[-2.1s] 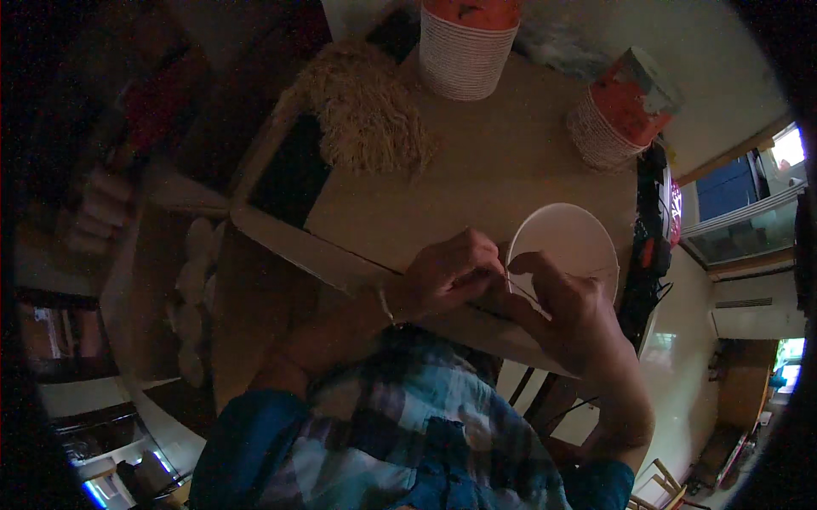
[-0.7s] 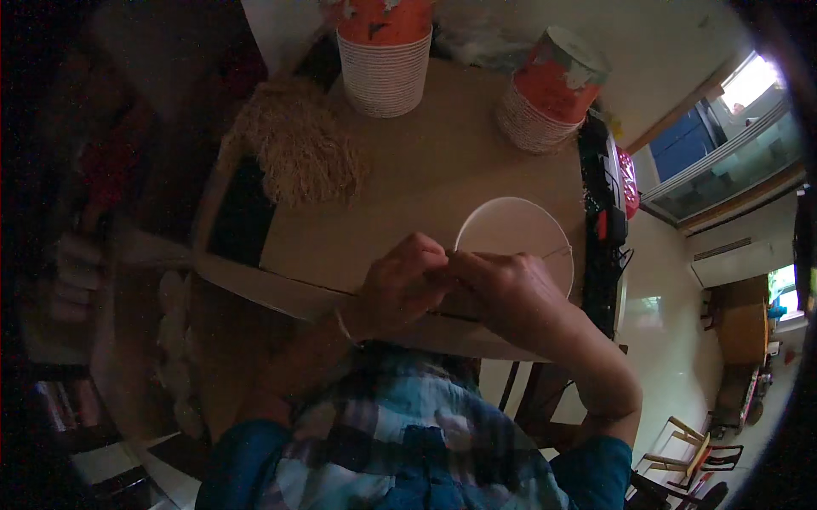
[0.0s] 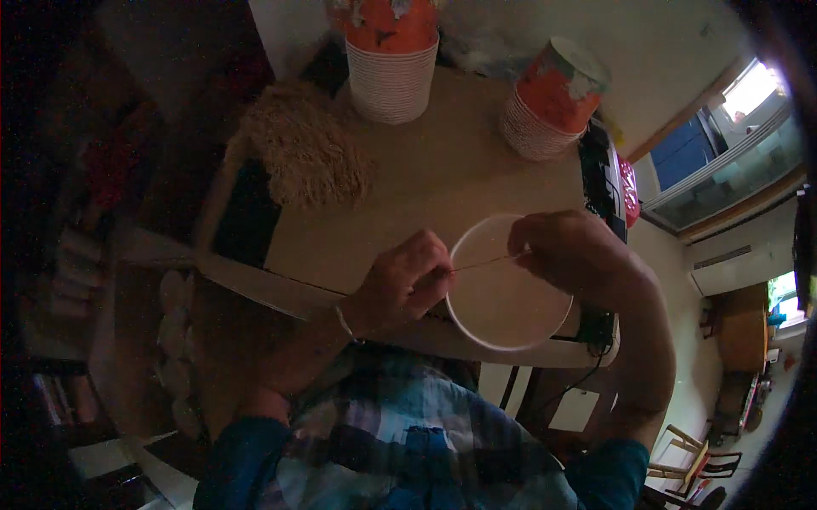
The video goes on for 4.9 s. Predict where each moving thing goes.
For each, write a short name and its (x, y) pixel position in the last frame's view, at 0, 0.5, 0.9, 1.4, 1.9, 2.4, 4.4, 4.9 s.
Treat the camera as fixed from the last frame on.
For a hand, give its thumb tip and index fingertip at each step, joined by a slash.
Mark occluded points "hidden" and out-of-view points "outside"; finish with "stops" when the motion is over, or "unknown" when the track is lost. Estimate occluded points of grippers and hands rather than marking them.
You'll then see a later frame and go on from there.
orange paper bucket with twine handle: (509, 283) (518, 282) (511, 280) (513, 283) (514, 284) (589, 196) (589, 35) (575, 42)
piece of twine: (485, 263) (500, 237) hidden hidden hidden hidden hidden hidden
left hand: (449, 277)/(444, 271) (459, 267)/(452, 265) (455, 255)/(449, 259) (446, 258)/(449, 260) (442, 258)/(444, 264) (495, 204)/(487, 191) (526, 30)/(534, 30) (517, 40)/(523, 40)
right hand: (525, 256)/(525, 250) (534, 212)/(530, 211) (518, 215)/(513, 214) (532, 223)/(536, 220) (542, 236)/(557, 223) (625, 191)/(636, 185) (597, 107)/(592, 81) (592, 114)/(585, 88)

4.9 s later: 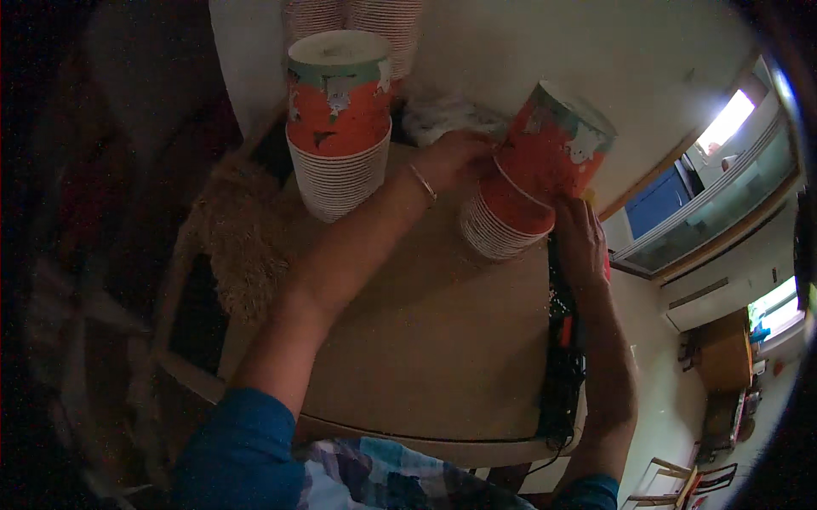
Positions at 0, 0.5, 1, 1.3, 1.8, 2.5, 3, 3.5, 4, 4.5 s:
orange paper bucket with twine handle: (553, 148) (549, 150) (543, 151) (533, 144) (530, 147) (529, 150) (524, 158) (537, 170) (531, 169) (529, 168)
left hand: (494, 147)/(501, 145) (489, 145)/(493, 143) (481, 148)/(487, 149) (482, 149)/(483, 152) (474, 151)/(468, 153) (477, 162)/(467, 155) (464, 166)/(466, 161) (479, 178)/(479, 169) (478, 184)/(484, 164) (512, 149)/(497, 114)
right hand: (563, 225)/(558, 201) (552, 229)/(549, 211) (546, 227)/(543, 210) (543, 224)/(540, 211) (542, 222)/(534, 203) (538, 232)/(532, 210) (535, 243)/(535, 231) (516, 271)/(515, 250) (566, 224)/(567, 222) (563, 212)/(556, 210)

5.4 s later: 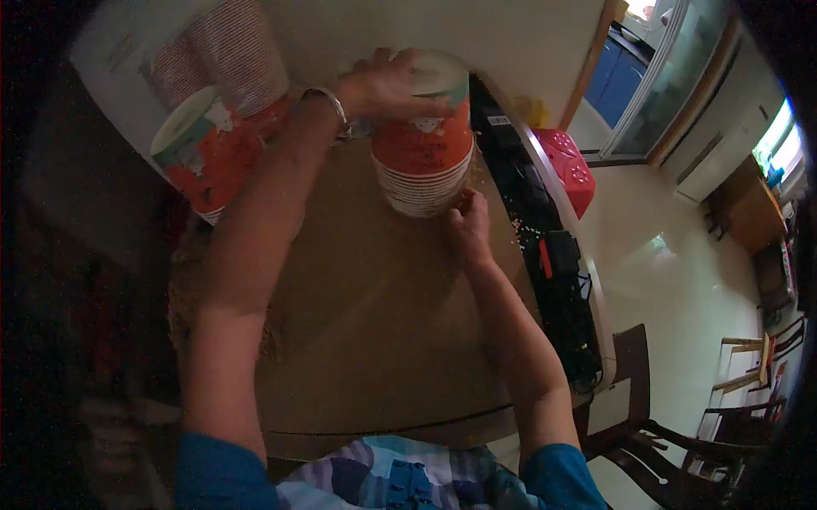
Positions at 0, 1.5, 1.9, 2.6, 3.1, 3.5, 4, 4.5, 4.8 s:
left hand: (440, 122)/(429, 58) (442, 116)/(425, 58) (439, 118)/(418, 65) (442, 119)/(417, 72) (436, 119)/(411, 66) (435, 122)/(418, 66) (381, 91)/(371, 70) (368, 153)/(377, 139) (366, 154)/(374, 141)
right hand: (455, 209)/(463, 190) (451, 207)/(461, 188) (476, 150)/(482, 134) (479, 138)/(481, 140) (478, 148)/(479, 151) (475, 153)/(483, 156) (485, 154)/(486, 154) (484, 157)/(486, 156) (485, 149)/(491, 142)

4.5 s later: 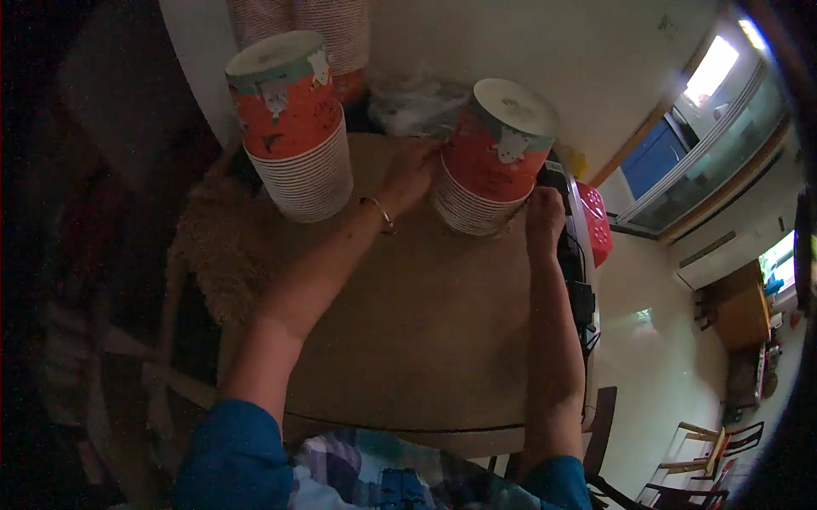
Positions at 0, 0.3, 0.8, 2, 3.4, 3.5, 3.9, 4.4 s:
left hand: (439, 156)/(449, 145) (434, 155)/(443, 145) (435, 157)/(442, 151) (510, 247)/(507, 231) (292, 56)/(267, 25) (308, 74)/(288, 44) (333, 74)/(333, 35) (327, 75)/(312, 29)
right hand: (534, 194)/(536, 193) (539, 187)/(545, 182) (540, 188)/(542, 188) (542, 180)/(538, 187) (403, 218)/(401, 201) (398, 202)/(394, 188) (396, 155)/(388, 146) (341, 186)/(333, 157)

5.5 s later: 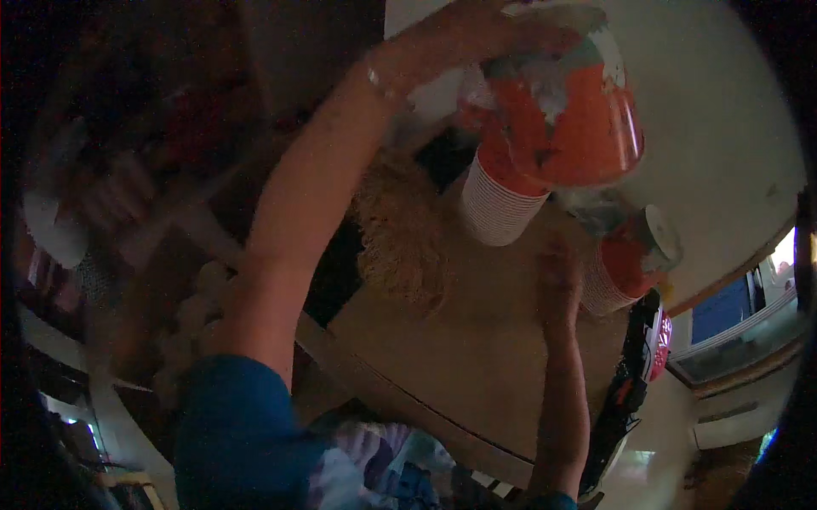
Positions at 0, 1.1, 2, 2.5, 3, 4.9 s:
orange paper bucket: (568, 105) (511, 348) (499, 371) (507, 368) (497, 370) (476, 399)
left hand: (553, 50)/(530, 10) (467, 329)/(473, 296) (457, 333)/(472, 327) (455, 344)/(471, 324) (446, 332)/(461, 319) (505, 356)/(514, 349)
right hand: (545, 264)/(552, 238) (570, 349)/(574, 342) (560, 371)/(560, 364) (566, 375)/(566, 367) (565, 383)/(565, 364) (543, 394)/(535, 393)

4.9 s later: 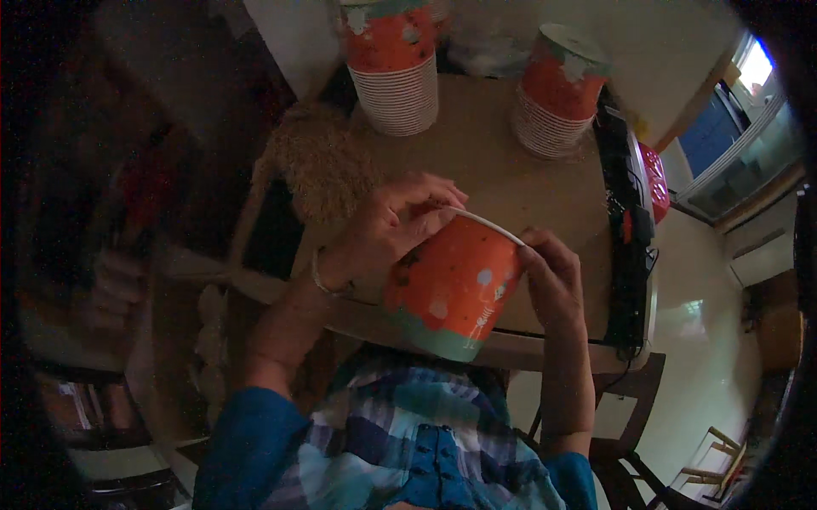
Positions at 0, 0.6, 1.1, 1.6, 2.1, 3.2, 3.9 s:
orange paper bucket: (453, 283) (453, 280) (475, 288) (505, 302) (520, 307) (499, 301) (507, 304)
left hand: (449, 217)/(458, 207) (450, 213)/(459, 209) (470, 220)/(495, 196) (504, 252)/(537, 217) (523, 263)/(561, 225) (521, 250)/(529, 246) (509, 241)/(513, 241)
right hand: (525, 249)/(516, 253) (522, 257)/(515, 250) (548, 255)/(540, 250) (570, 261)/(563, 254) (589, 257)/(579, 258) (561, 267)/(556, 260) (577, 276)/(570, 272)

